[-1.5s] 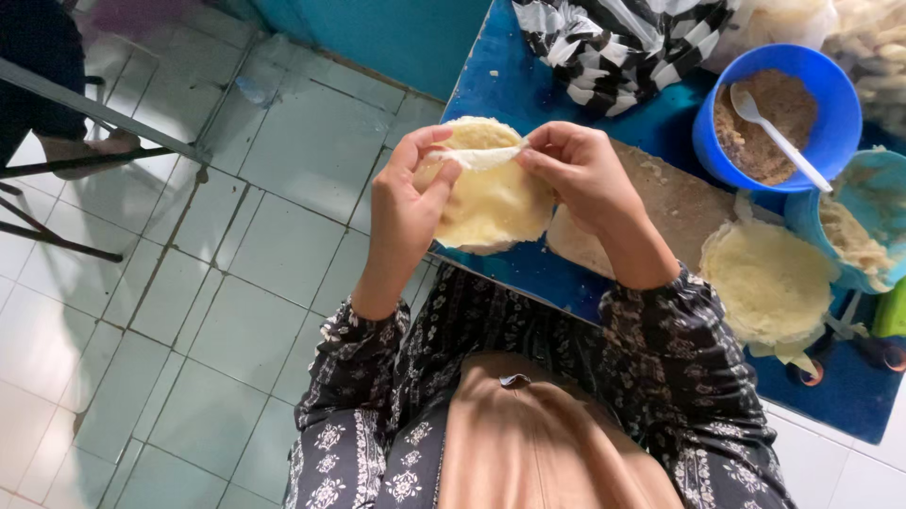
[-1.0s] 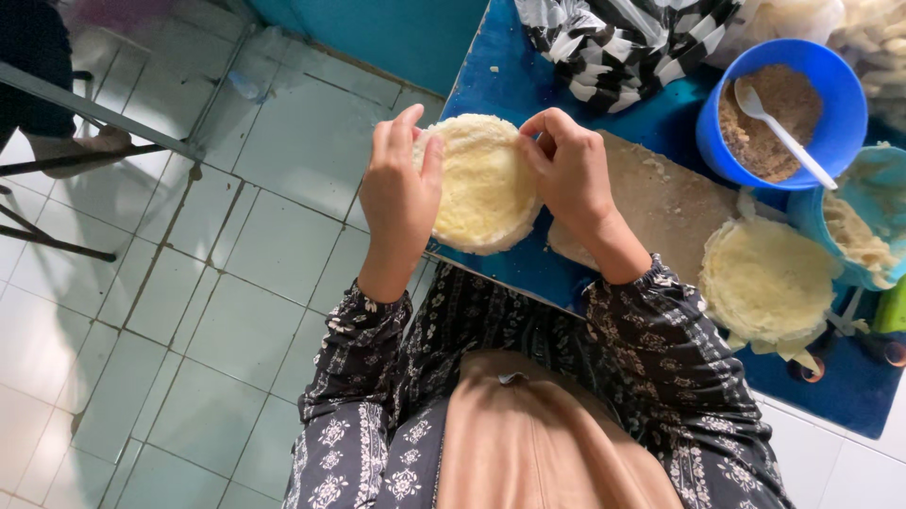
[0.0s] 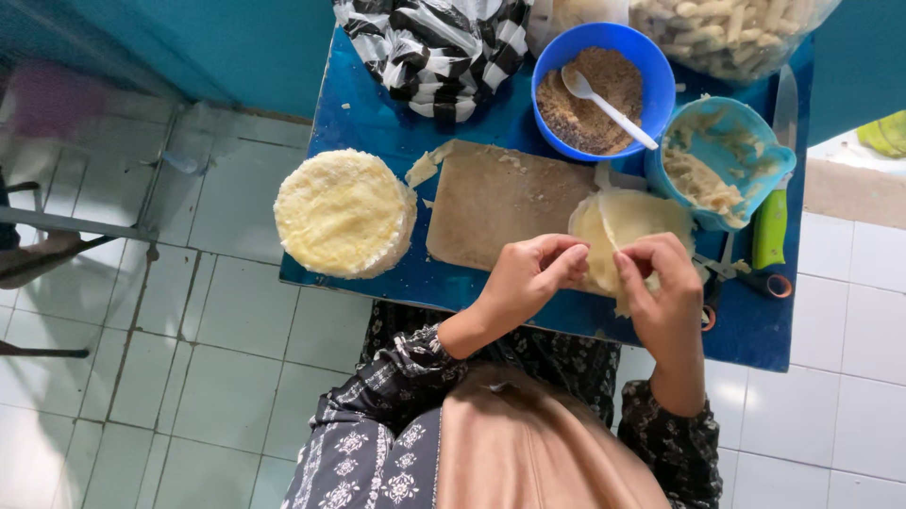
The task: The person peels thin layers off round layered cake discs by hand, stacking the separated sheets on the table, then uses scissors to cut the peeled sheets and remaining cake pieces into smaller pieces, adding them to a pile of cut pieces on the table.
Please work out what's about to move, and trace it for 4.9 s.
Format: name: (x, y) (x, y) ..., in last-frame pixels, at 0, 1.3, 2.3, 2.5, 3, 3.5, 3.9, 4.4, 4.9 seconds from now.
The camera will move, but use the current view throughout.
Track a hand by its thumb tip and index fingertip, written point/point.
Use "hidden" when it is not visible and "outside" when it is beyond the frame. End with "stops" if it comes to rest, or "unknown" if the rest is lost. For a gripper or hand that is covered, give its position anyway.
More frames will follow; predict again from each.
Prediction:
thin round pastry sheet: (633, 238) (842, 267) (538, 277) (504, 277) (363, 218) (365, 219) (357, 213) (351, 208) (340, 207)
left hand: (579, 249)/(588, 246) (578, 255)/(592, 236) (514, 275)/(515, 225) (481, 257)/(484, 238) (354, 167)/(352, 159) (347, 187)/(348, 177) (349, 175)/(350, 154) (346, 155)/(342, 144) (354, 136)/(353, 121)
right hand: (618, 259)/(623, 256) (858, 278)/(852, 251) (588, 246)/(575, 237) (548, 236)/(540, 226) (404, 170)/(412, 176) (415, 179)/(422, 180) (410, 176)/(418, 168) (379, 270)/(377, 258) (508, 283)/(515, 269)

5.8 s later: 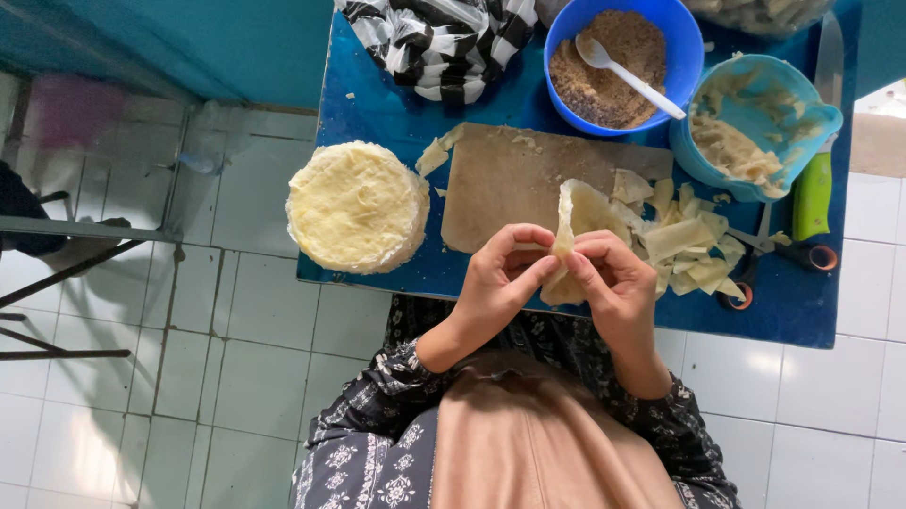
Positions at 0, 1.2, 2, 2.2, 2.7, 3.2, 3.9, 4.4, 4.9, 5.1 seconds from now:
thin round pastry sheet: (569, 238) (557, 259) (339, 207) (377, 256) (375, 209) (355, 206) stops
thin round pastry sheet: hidden hidden (655, 207) (657, 203) (657, 203) (657, 203) (630, 201) (592, 225) (592, 243) (545, 223)
left hand: (552, 261)/(551, 240) (551, 242)/(553, 219) (369, 203)/(368, 180) (403, 231)/(403, 212) (357, 153)/(353, 148) (325, 197)/(315, 184) (550, 234)/(559, 227) (556, 241)/(564, 219) (538, 238)/(556, 221) (495, 207)/(543, 201)
right hand: (577, 258)/(570, 257) (605, 256)/(613, 250) (702, 184)/(727, 162) (514, 249)/(523, 186) (430, 177)/(435, 177) (560, 218)/(575, 210) (614, 263)/(617, 249) (582, 254)/(581, 244) (587, 250)/(593, 240) (542, 289)/(536, 271)

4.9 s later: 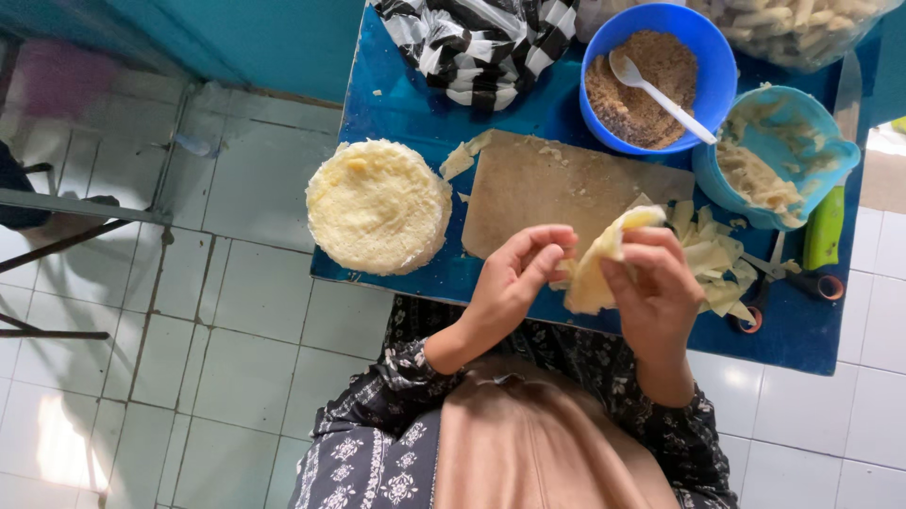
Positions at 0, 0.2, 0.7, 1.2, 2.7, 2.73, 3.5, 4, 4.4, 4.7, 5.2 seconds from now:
thin round pastry sheet: (606, 257) (561, 235) (587, 255) (561, 263) (551, 209) (550, 207) (560, 244) (568, 235) (562, 236) (552, 232) (530, 232)
torn pastry sheet: hidden hidden hidden (583, 257) (755, 266) (745, 262) (693, 249) stops
left hand: (551, 249)/(568, 233) (509, 215)/(556, 212) (560, 280)/(582, 229) (541, 257)/(549, 246) (499, 195)/(510, 186) (497, 197)/(508, 186) (541, 223)/(558, 217) (533, 216)/(551, 209) (520, 208)/(541, 202) (506, 202)/(520, 190) (518, 225)/(519, 203)
right hand: (599, 264)/(606, 254) (552, 300)/(549, 282) (586, 265)/(588, 260) (584, 276)/(583, 271) (816, 268)/(807, 267) (807, 262)/(801, 262) (593, 253)/(596, 243) (587, 249)/(595, 242) (592, 274)/(602, 276) (670, 265)/(686, 262) (715, 263)/(709, 245)

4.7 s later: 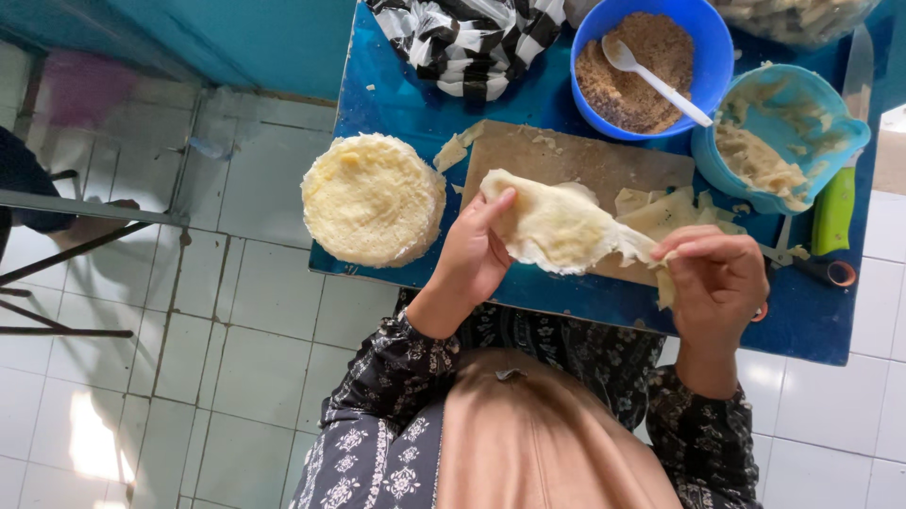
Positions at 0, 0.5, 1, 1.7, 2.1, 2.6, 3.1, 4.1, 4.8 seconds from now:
thin round pastry sheet: (552, 223) (528, 221) (598, 273) (549, 277) (565, 247) (726, 251) (613, 257) (402, 186) (380, 190)
thin round pastry sheet: hidden hidden hidden hidden (516, 247) (553, 212) (583, 194) (583, 194) (570, 205)
left hand: (505, 194)/(520, 182) (517, 217)/(518, 195) (569, 306)/(581, 251) (527, 281)/(527, 274) (474, 238)/(491, 236) (470, 186)/(489, 183) (543, 197)/(568, 178) (346, 168)/(343, 164) (533, 165)/(522, 142)
right hand: (673, 254)/(690, 250) (721, 251)/(713, 232) (633, 256)/(625, 251) (566, 288)/(557, 281) (634, 248)/(614, 230) (806, 273)/(800, 244) (685, 240)/(683, 216) (401, 137)/(410, 133) (603, 165)/(611, 161)

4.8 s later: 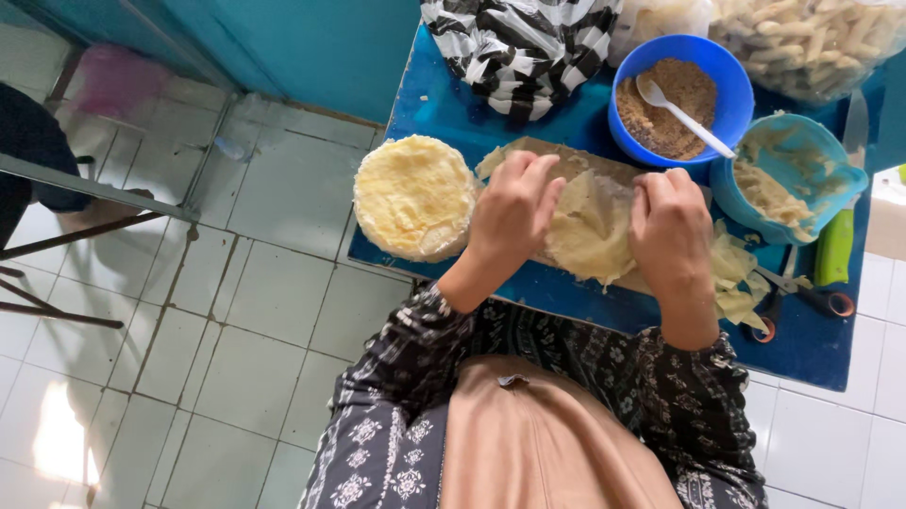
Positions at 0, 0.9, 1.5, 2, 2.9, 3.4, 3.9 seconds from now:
thin round pastry sheet: (590, 226) (433, 200) (418, 199) stops
pile of pastry scraps: (733, 277) (733, 277) (733, 277) (733, 277) (710, 274) (715, 270) (737, 255)
left hand: (560, 186)/(551, 164) (407, 179)/(402, 174) (375, 159)/(363, 142) (418, 232)/(408, 205) (521, 277)/(529, 261) (546, 252)/(549, 230) (560, 253)/(558, 230)
right hand: (621, 194)/(628, 191) (462, 169)/(459, 151) (439, 201)/(439, 179) (428, 226)/(428, 217) (720, 274)/(721, 252) (573, 257)/(576, 231) (714, 260)/(719, 254)

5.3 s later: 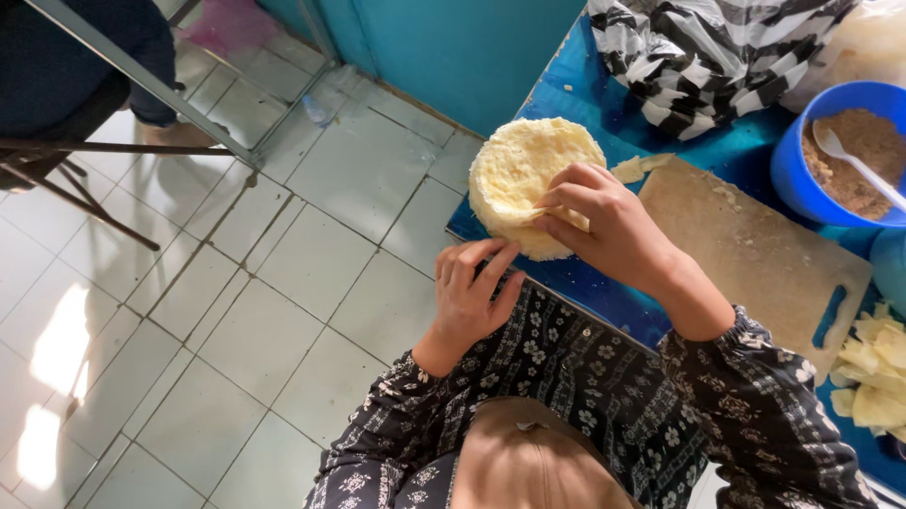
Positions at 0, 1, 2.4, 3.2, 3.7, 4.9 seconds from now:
stack of round pastry sheets: (538, 181) (543, 173) (643, 284) (684, 260) (670, 258) (663, 251)
left hand: (521, 269)/(514, 244) (519, 198)/(517, 173) (586, 247)/(625, 242) (635, 232)/(644, 167) (611, 246)/(593, 195) (598, 256)/(586, 255)
right hand: (539, 224)/(544, 210) (538, 218)/(549, 159) (707, 326)/(741, 275) (779, 327)/(795, 314) (846, 460)/outside outside

